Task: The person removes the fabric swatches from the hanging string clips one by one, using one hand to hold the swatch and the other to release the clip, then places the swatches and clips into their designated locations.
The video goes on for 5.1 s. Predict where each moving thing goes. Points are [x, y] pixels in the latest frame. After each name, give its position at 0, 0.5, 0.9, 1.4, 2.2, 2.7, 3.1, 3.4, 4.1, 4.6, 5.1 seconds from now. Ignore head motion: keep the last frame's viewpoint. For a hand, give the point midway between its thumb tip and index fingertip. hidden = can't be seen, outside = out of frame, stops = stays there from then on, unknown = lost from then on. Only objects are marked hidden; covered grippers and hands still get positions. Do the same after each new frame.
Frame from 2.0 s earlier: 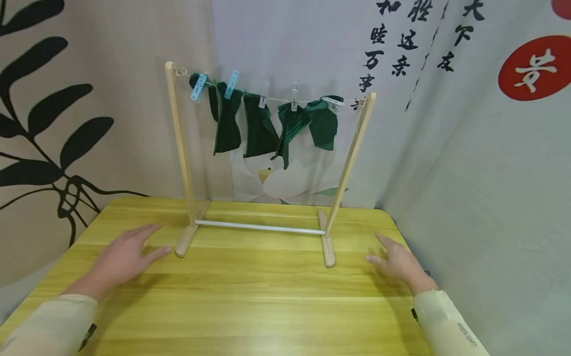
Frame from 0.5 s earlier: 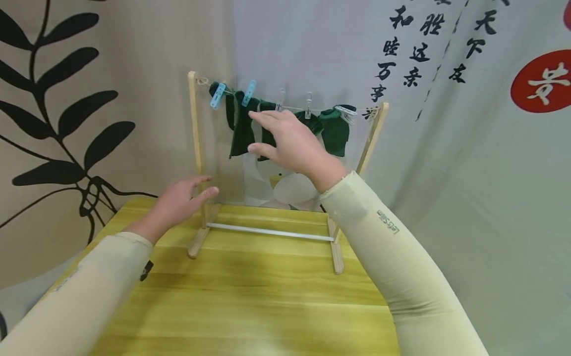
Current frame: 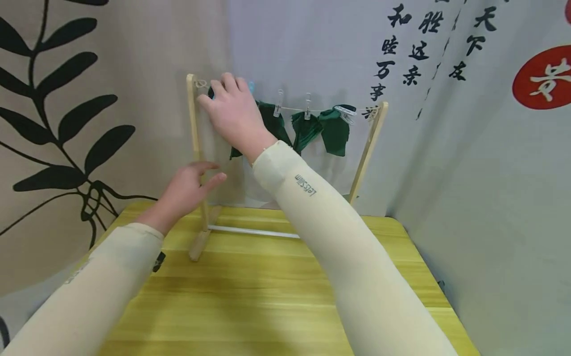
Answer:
narrow dark green fabric swatch: [211, 93] [211, 93] [211, 93] [211, 93] [211, 93] [212, 126] [208, 128] [205, 132] [193, 135] [199, 139] [215, 148]
light blue clothespin: hidden hidden hidden [230, 93] [234, 96] [226, 98] [218, 101] [219, 101] [218, 102] [220, 99] [228, 85]
left hand: [218, 172] [219, 174] [217, 173] [214, 169] [209, 135] [210, 116] [201, 114] [199, 114] [194, 110] [200, 119] [212, 121]
right hand: [203, 104] [208, 108] [209, 100] [217, 91] [222, 90] [215, 95] [209, 94] [214, 99] [216, 99] [218, 95] [229, 81]

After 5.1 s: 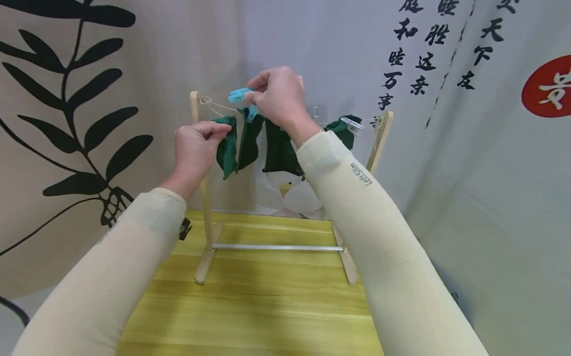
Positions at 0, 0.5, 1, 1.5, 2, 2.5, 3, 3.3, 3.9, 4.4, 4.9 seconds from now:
narrow dark green fabric swatch: [227, 147] [224, 158] [221, 169] [222, 186] [223, 200] [220, 217] [226, 236] [230, 243] [227, 253] [227, 282] [232, 290]
light blue clothespin: [241, 95] [272, 87] [332, 117] [359, 134] [381, 170] [385, 198] [380, 215] [378, 220] [371, 234] [374, 244] [369, 253]
left hand: [225, 128] [221, 136] [220, 151] [221, 171] [219, 186] [214, 204] [224, 221] [228, 229] [226, 241] [228, 263] [224, 276]
right hand: [241, 91] [275, 89] [335, 118] [361, 137] [381, 175] [382, 204] [379, 220] [377, 225] [369, 237] [373, 247] [367, 256]

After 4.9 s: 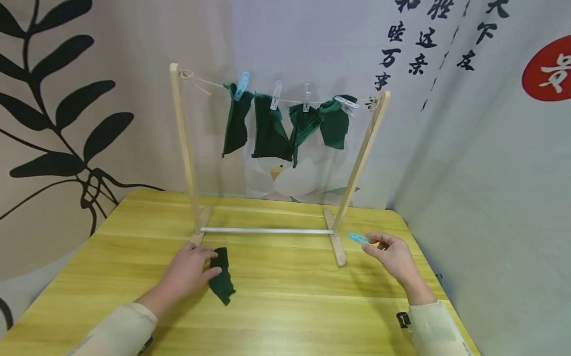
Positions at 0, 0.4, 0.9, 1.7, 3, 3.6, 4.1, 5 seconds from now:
narrow dark green fabric swatch: [221, 276] [220, 276] [216, 280] [213, 283] stops
light blue clothespin: [360, 238] [360, 242] [363, 247] [362, 253] stops
left hand: [213, 262] [215, 272] [211, 275] [209, 276] stops
right hand: [357, 241] [359, 243] [362, 247] [362, 252] stops

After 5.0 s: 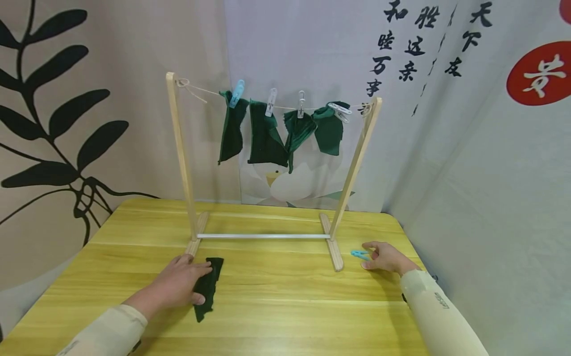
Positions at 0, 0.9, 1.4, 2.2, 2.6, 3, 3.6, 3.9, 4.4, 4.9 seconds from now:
left hand: [203, 285] [204, 284] [203, 284] [204, 278] [206, 275] [204, 269] [194, 204] [207, 159] [227, 119] [233, 99]
right hand: [357, 255] [358, 255] [357, 255] [357, 254] [357, 254] [358, 254] [379, 219] [391, 185] [395, 113] [304, 76]

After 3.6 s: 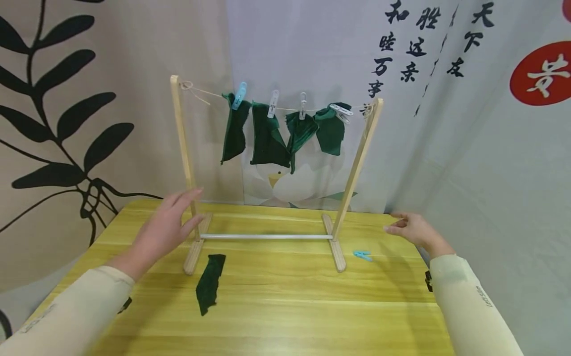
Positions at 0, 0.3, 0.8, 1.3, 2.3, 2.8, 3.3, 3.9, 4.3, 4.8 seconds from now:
rectangular dark green fabric swatch: [235, 130] [235, 130] [235, 130] [235, 130] [235, 132] [236, 129] [236, 132] [234, 138] stops
light blue clothespin: [240, 96] [240, 96] [240, 96] [240, 96] [241, 95] [243, 97] [242, 98] [242, 101] [242, 98] [260, 78]
left hand: [198, 204] [210, 160] [230, 121] [235, 101] [221, 90] [226, 91] [225, 95] [223, 109] stops
right hand: [381, 220] [393, 186] [397, 114] [305, 78] [227, 87] [234, 89] [237, 93] [237, 96] [238, 94] [257, 75]

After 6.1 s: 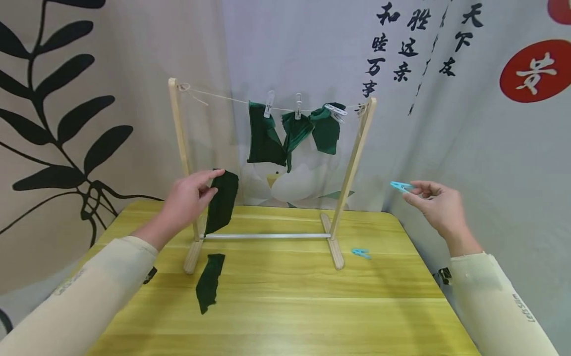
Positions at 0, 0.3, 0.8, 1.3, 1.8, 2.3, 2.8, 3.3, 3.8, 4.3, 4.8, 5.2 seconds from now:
rectangular dark green fabric swatch: [222, 202] [225, 212] [229, 224] [236, 239] [244, 258] [248, 282] [247, 282] [239, 281] stops
light blue clothespin: [401, 187] [393, 207] [382, 226] [376, 240] [373, 245] [367, 248] [363, 253] [361, 256] [361, 258] stops
left hand: [216, 182] [219, 194] [223, 209] [228, 225] [235, 233] [239, 262] [240, 280] [232, 278] stops
right hand: [401, 190] [392, 209] [380, 227] [375, 241] [372, 245] [366, 250] [363, 255] [360, 256] [360, 258] [361, 263] stops

